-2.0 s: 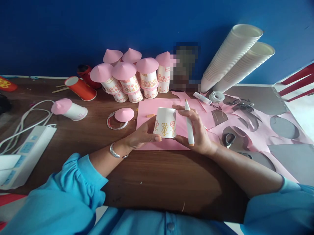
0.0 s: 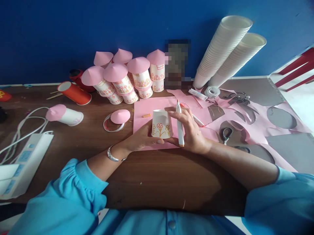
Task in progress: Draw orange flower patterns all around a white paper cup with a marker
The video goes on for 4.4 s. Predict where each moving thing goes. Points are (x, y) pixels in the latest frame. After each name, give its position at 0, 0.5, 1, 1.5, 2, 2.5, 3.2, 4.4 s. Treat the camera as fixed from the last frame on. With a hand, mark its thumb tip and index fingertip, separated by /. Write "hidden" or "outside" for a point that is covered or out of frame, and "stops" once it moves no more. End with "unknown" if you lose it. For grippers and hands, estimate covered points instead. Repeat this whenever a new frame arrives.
white paper cup with flower drawings: (161, 124) (158, 121) (158, 121) (156, 117) stops
white marker with orange end: (180, 123) (183, 121) (181, 121) (188, 127) (190, 139) (187, 141) stops
left hand: (164, 142)/(169, 124) (165, 140)/(163, 119) (165, 141)/(164, 117) (161, 132)/(162, 117) (158, 130)/(161, 119) (159, 131)/(162, 119) stops
right hand: (162, 139)/(167, 114) (166, 136)/(172, 108) (166, 136)/(169, 110) (183, 132)/(174, 110) (174, 137)/(175, 136) (171, 138)/(171, 138) stops

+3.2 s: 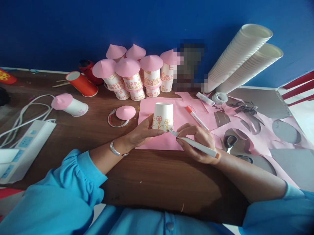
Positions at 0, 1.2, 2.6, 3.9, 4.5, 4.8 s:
white marker with orange end: (194, 145) (195, 144) (193, 151) (191, 149) (192, 147) (194, 148)
left hand: (166, 133)/(168, 120) (165, 132)/(168, 119) (169, 140)/(167, 117) stops

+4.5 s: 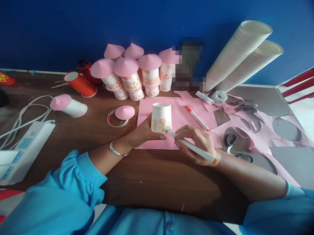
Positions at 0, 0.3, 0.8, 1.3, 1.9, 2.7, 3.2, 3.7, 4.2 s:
white paper cup with flower drawings: (161, 117) (161, 117) (161, 117) (161, 116) (169, 121) (164, 118) stops
white marker with orange end: (192, 147) (194, 147) (194, 147) (199, 145) (192, 124) (196, 157) (191, 154) (194, 153) (195, 152)
left hand: (168, 139)/(166, 116) (168, 138)/(166, 116) (166, 138)/(165, 117) (165, 136)/(166, 116) (165, 132)/(175, 122) (167, 136)/(168, 116) stops
right hand: (177, 141)/(176, 142) (178, 141)/(177, 142) (179, 140)/(179, 141) (182, 139)/(182, 138) (171, 136)/(180, 112) (179, 148)/(179, 149) (178, 145)/(176, 147) (179, 145)/(178, 147) (181, 144)/(178, 145)

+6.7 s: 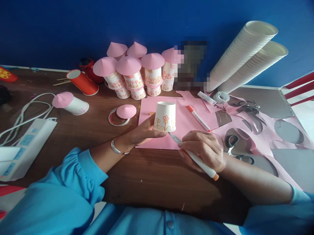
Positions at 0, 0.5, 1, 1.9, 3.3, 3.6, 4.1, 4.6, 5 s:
white marker with orange end: (194, 157) (191, 154) (195, 152) (195, 151) (194, 121) (197, 122) (194, 152) (193, 151) (193, 148)
right hand: (180, 148)/(179, 149) (180, 145)/(177, 147) (182, 144)/(179, 146) (183, 143)/(181, 146) (173, 135)/(181, 115) (178, 136)/(188, 110) (180, 145)/(178, 141) (179, 144)/(176, 141) (182, 141)/(178, 139)

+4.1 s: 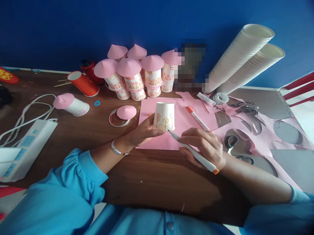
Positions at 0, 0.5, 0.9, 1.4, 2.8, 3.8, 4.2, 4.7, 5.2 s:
white marker with orange end: (194, 153) (192, 151) (193, 149) (195, 149) (190, 121) (197, 153) (195, 152) (197, 151) (199, 150)
left hand: (167, 132)/(170, 119) (168, 132)/(170, 118) (166, 133)/(169, 118) (165, 132)/(169, 117) (161, 136)/(174, 126) (166, 132)/(169, 119) stops
right hand: (179, 146)/(178, 141) (179, 145)/(176, 141) (181, 142)/(178, 139) (183, 142)/(179, 139) (173, 137)/(180, 112) (181, 145)/(177, 144) (180, 145)/(176, 144) (183, 144)/(177, 142) (185, 143)/(178, 141)

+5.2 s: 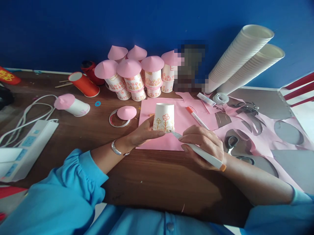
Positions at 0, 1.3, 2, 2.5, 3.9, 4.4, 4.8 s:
white marker with orange end: (199, 151) (201, 150) (194, 120) (200, 155) (194, 151) stops
right hand: (185, 144)/(178, 142) (186, 144)/(181, 141) (174, 136)/(182, 113) (185, 151)/(176, 139) (183, 146)/(180, 145) stops

